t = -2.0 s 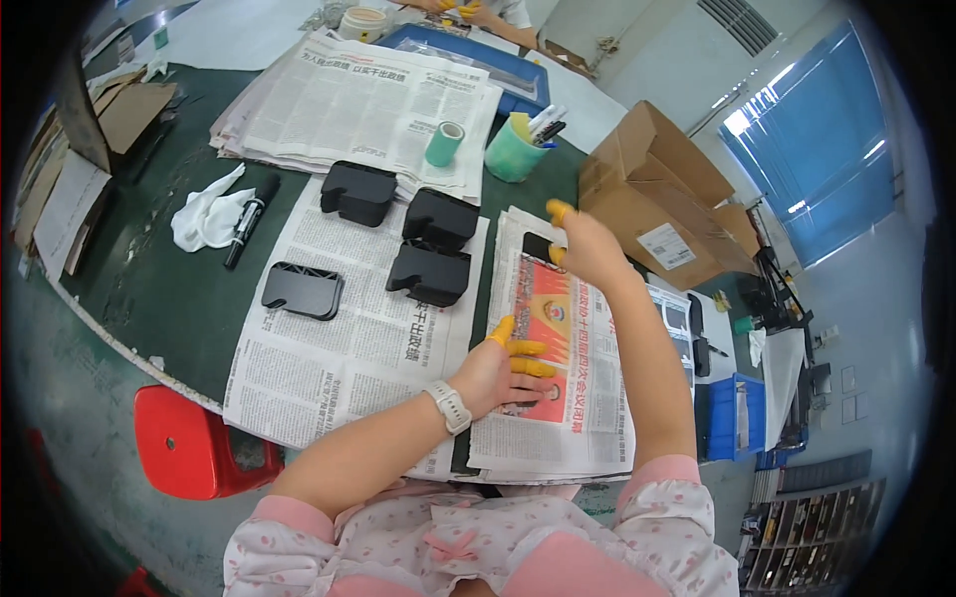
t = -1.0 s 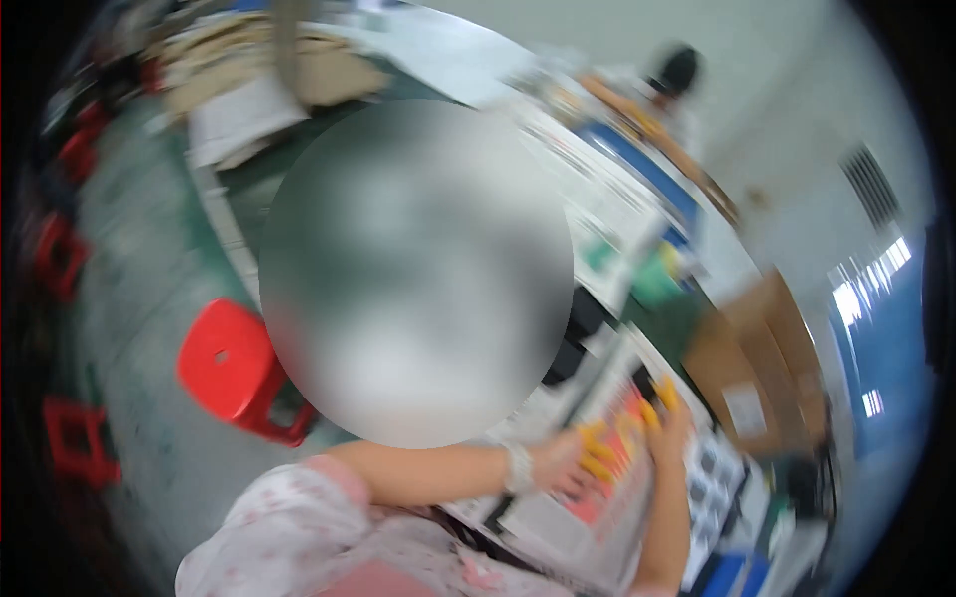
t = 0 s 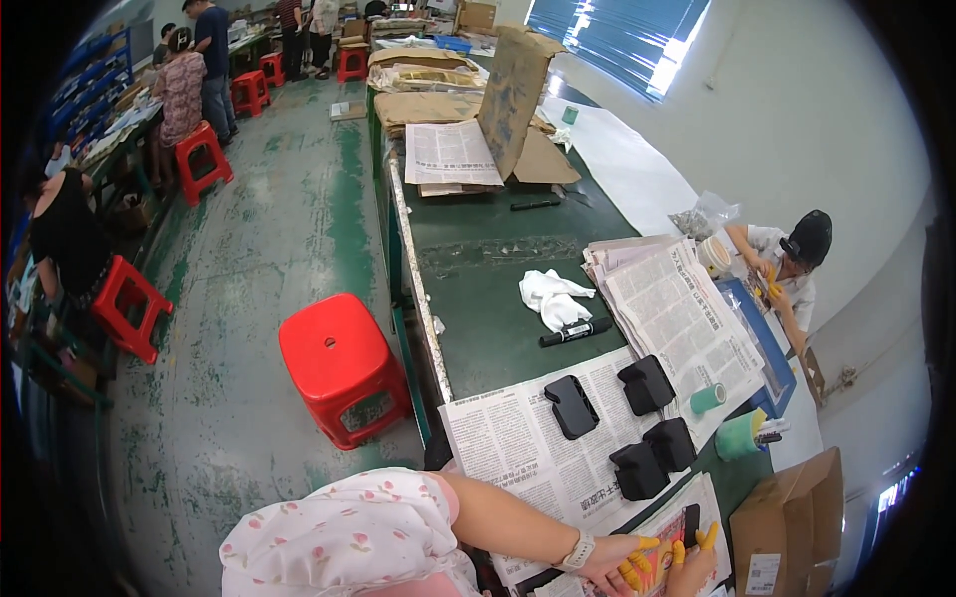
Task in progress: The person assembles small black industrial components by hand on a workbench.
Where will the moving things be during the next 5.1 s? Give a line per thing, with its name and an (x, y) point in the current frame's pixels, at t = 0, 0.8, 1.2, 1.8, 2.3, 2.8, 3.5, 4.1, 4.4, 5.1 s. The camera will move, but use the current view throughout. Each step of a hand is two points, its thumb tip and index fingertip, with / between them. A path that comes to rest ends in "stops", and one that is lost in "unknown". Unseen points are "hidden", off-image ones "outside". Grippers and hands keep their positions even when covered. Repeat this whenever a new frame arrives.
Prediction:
black notched plate with lattice edge: (692, 525) (697, 546) (618, 562) (621, 561) (613, 559) (621, 559) (652, 583) (649, 580) (660, 593) (616, 561)
left hand: (653, 525)/(646, 562) (648, 542)/(637, 580) (644, 504)/(652, 556) (643, 505)/(655, 559) (639, 505)/(643, 554) (637, 501)/(651, 552) (650, 495)/(659, 537) (645, 506)/(654, 559) (649, 493)/(661, 541) (645, 499)/(654, 551)
right hand: (675, 525)/(693, 508) (697, 559)/(719, 541) (643, 564)/(665, 543) (602, 575)/(671, 552) (620, 571)/(667, 550) (597, 570)/(666, 548) (627, 589)/(678, 558) (630, 590)/(674, 555) (640, 593)/(681, 564) (610, 580)/(683, 559)

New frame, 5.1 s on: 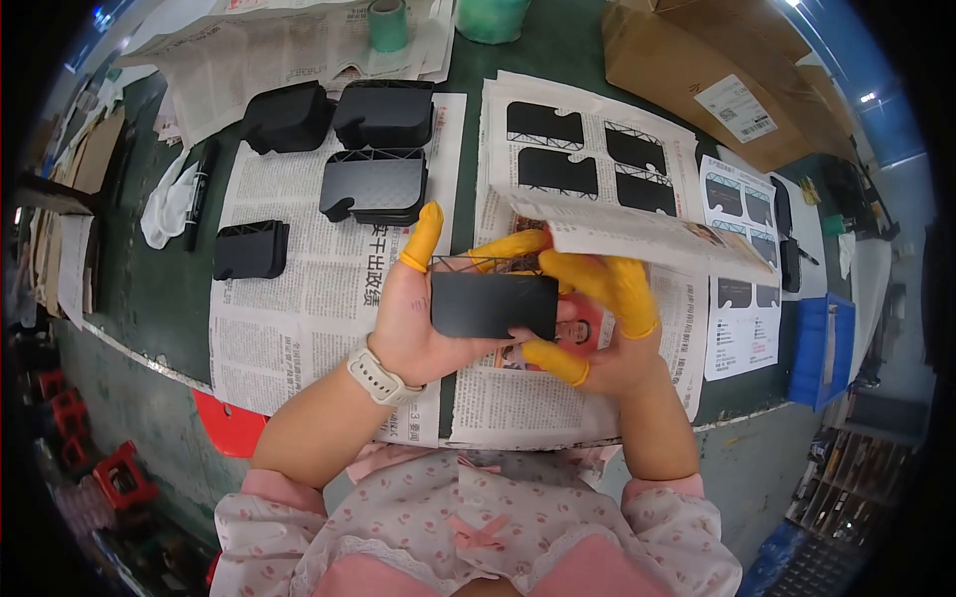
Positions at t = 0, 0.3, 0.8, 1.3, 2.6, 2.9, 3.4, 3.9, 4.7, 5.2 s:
black notched plate with lattice edge: (493, 304) (486, 302) (490, 300) (495, 303) (505, 315) (504, 323) (505, 320) (496, 301) (504, 285) (211, 239)
left hand: (414, 196)/(534, 228) (408, 198)/(521, 224) (409, 197)/(514, 221) (417, 194)/(533, 233) (422, 196)/(550, 240) (426, 202)/(545, 243) (430, 200)/(553, 245) (419, 194)/(532, 228) (416, 182)/(521, 204) (491, 249)/(514, 209)
right hand: (518, 336)/(577, 215) (506, 365)/(529, 249) (547, 378)/(565, 262) (501, 348)/(547, 216) (505, 331)/(548, 218) (525, 287)/(543, 224) (560, 264)/(561, 213) (507, 350)/(559, 216) (489, 332)/(551, 192) (228, 264)/(206, 170)

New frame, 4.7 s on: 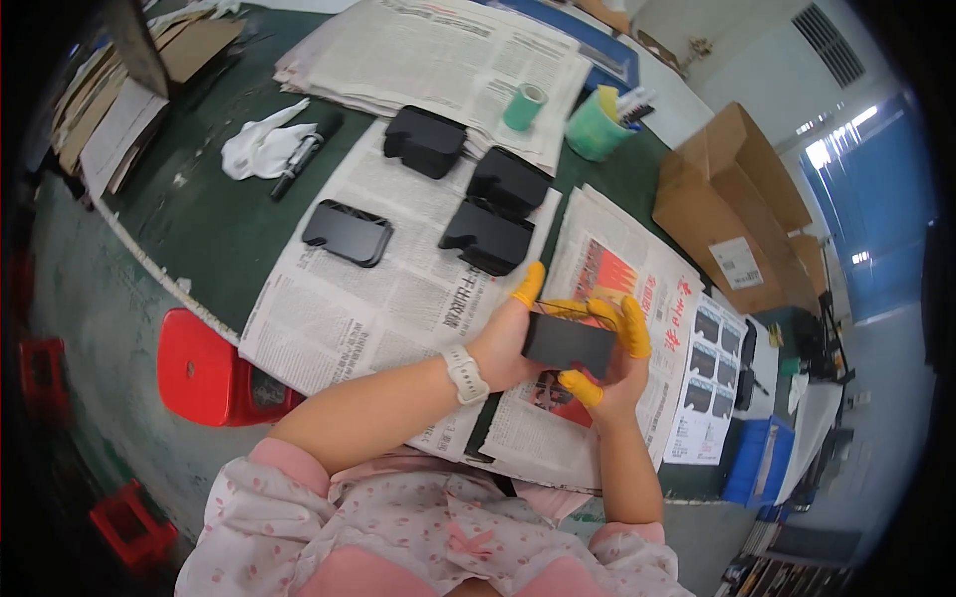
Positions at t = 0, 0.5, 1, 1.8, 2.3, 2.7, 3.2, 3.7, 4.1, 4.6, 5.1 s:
black notched plate with lattice edge: (569, 343) (370, 214) (330, 227) stops
newspaper sheet with red picture: (597, 336) (597, 336) (597, 336) (597, 336) (597, 336) (597, 336) (597, 336) (597, 336) (596, 338) (600, 321) (581, 215)
green tape roll: (524, 107) (524, 107) (524, 107) (524, 107) (524, 107) (524, 107) (524, 107) (524, 107) (524, 107) (524, 107) (594, 108)
left hand: (525, 251)/(584, 293) (564, 317)/(580, 296) (569, 294)/(590, 303) (559, 322)/(581, 322) (569, 314)/(594, 308) (553, 285)/(589, 300) (534, 284)/(570, 309) (572, 302)/(589, 322) (598, 300)/(605, 309) (600, 303)/(597, 282) (545, 53)/(546, 51)
right hand: (546, 374)/(614, 292) (358, 240)/(380, 153) (370, 139)/(395, 101) (326, 248)/(346, 203) (332, 256)/(349, 204) (339, 248)/(343, 210) (337, 249)/(334, 209) (631, 282)/(665, 272) (639, 302)/(649, 292) (642, 292)/(654, 280) (683, 192)/(711, 154)

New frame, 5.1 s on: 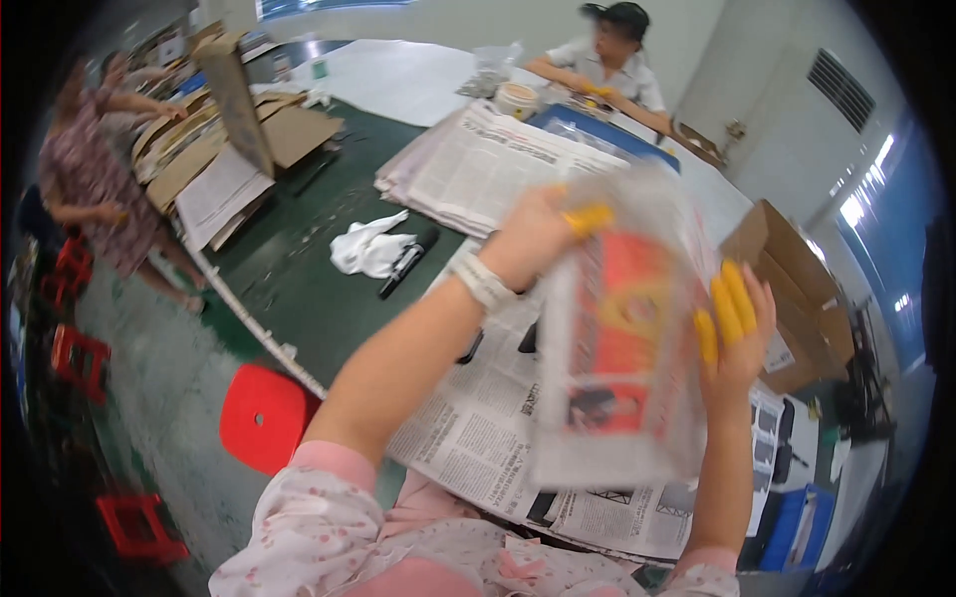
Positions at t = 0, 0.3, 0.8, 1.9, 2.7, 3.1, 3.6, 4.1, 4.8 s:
newspaper sheet with red picture: (624, 328) (519, 138) (498, 166) (516, 202) stops
green tape roll: (638, 230) (672, 230) (610, 214) (579, 236) stops
black notched plate with lattice edge: hidden (608, 483) (608, 483) (608, 483) (609, 492) (624, 494) (634, 449) (615, 441) (621, 449)
left hand: (597, 211)/(597, 203) (398, 115)/(396, 115) (401, 159)/(396, 154) (472, 205)/(475, 171) (570, 498)/(597, 451) (585, 502)/(617, 455) (608, 410)/(603, 418) (599, 375)/(626, 403) (606, 364)/(654, 408)
right hand: (697, 305)/(716, 273) (667, 210)/(681, 191) (603, 205)/(615, 200) (674, 392)/(687, 371) (639, 483)/(664, 451) (654, 448)/(645, 429) (653, 439)/(666, 409) (649, 427)/(646, 409) (597, 469)/(640, 414)

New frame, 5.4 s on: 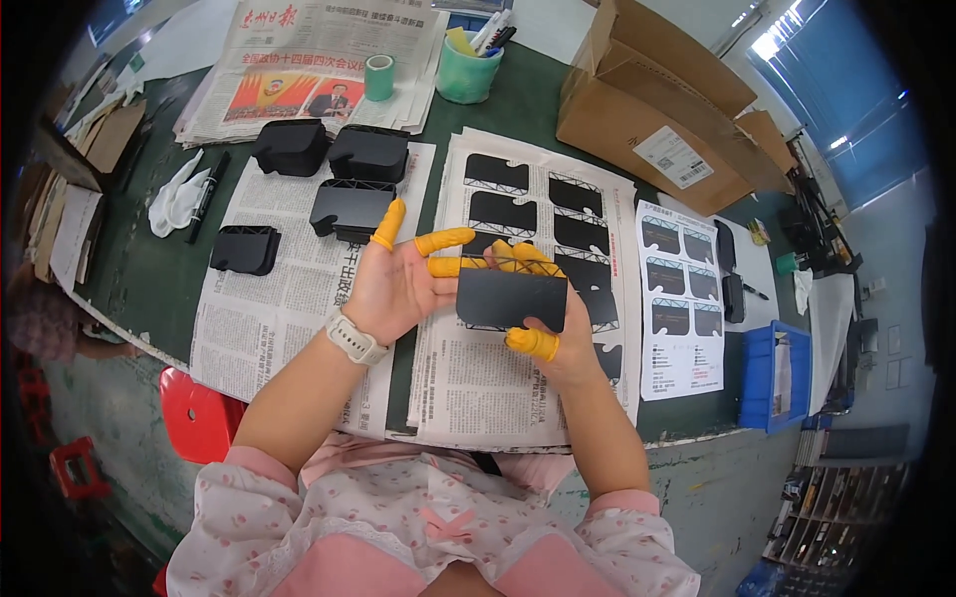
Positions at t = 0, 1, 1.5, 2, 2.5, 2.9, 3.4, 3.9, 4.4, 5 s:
black notched plate with lattice edge: (511, 297) (526, 291) (539, 282) (513, 312) (510, 335) (703, 277) (739, 302) (733, 295) stops
left hand: (381, 194)/(463, 221) (490, 335)/(494, 268) (470, 338)/(475, 297) (478, 347)/(467, 255) (481, 351)/(484, 275) (483, 343)/(491, 257) (472, 334)/(486, 276) (487, 313)/(503, 265) (416, 231)/(424, 202) (455, 257)/(466, 284)
right hand: (498, 335)/(504, 244) (517, 328)/(519, 233) (520, 325)/(538, 246) (500, 352)/(517, 246) (527, 358)/(536, 298) (674, 285)/(709, 271) (723, 301)/(752, 306) (732, 304)/(756, 295) (515, 344)/(524, 302) (547, 262)/(554, 231)

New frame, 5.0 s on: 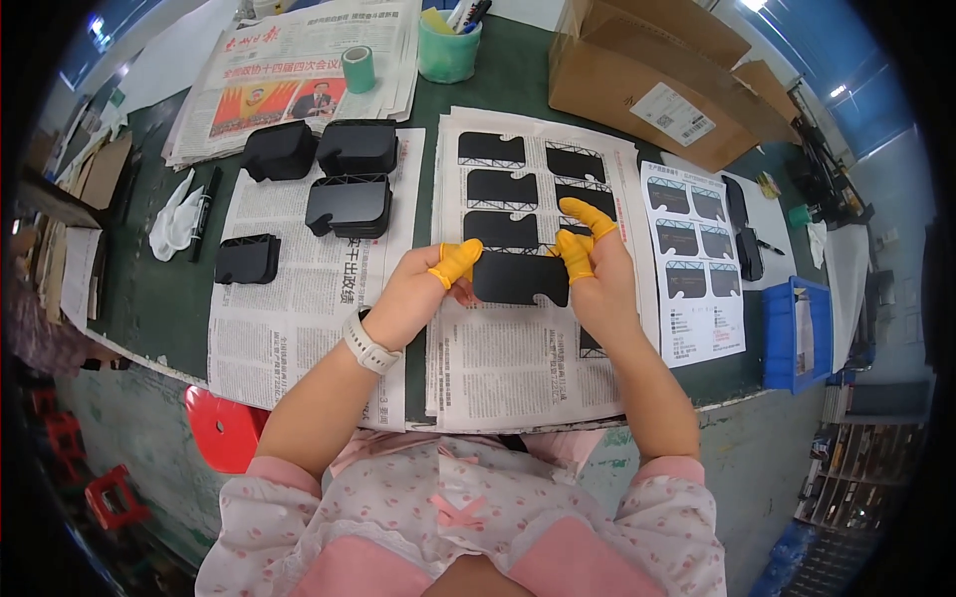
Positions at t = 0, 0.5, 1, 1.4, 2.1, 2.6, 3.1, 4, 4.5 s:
black notched plate with lattice edge: (520, 278) (513, 263) (524, 271) (504, 308) (442, 271) (419, 255) (417, 253) (431, 267) (436, 270)
black notched plate with lattice edge: (500, 230) (500, 230) (500, 230) (500, 230) (500, 230) (512, 253) (531, 259) (529, 259) (520, 248)
left hand: (455, 238)/(470, 263) (450, 238)/(459, 258) (452, 245)/(466, 266) (452, 222)/(525, 266) (376, 193)/(481, 211) (351, 186)/(450, 189) (351, 187)/(433, 194) (370, 189)/(451, 208) (380, 202)/(450, 218)
right hand: (550, 234)/(554, 201) (527, 267)/(553, 200) (496, 317)/(509, 224) (498, 336)/(484, 268) (516, 267)/(530, 223) (508, 278)/(518, 244) (567, 230)/(570, 202) (566, 224)/(562, 203) (566, 229)/(550, 207)

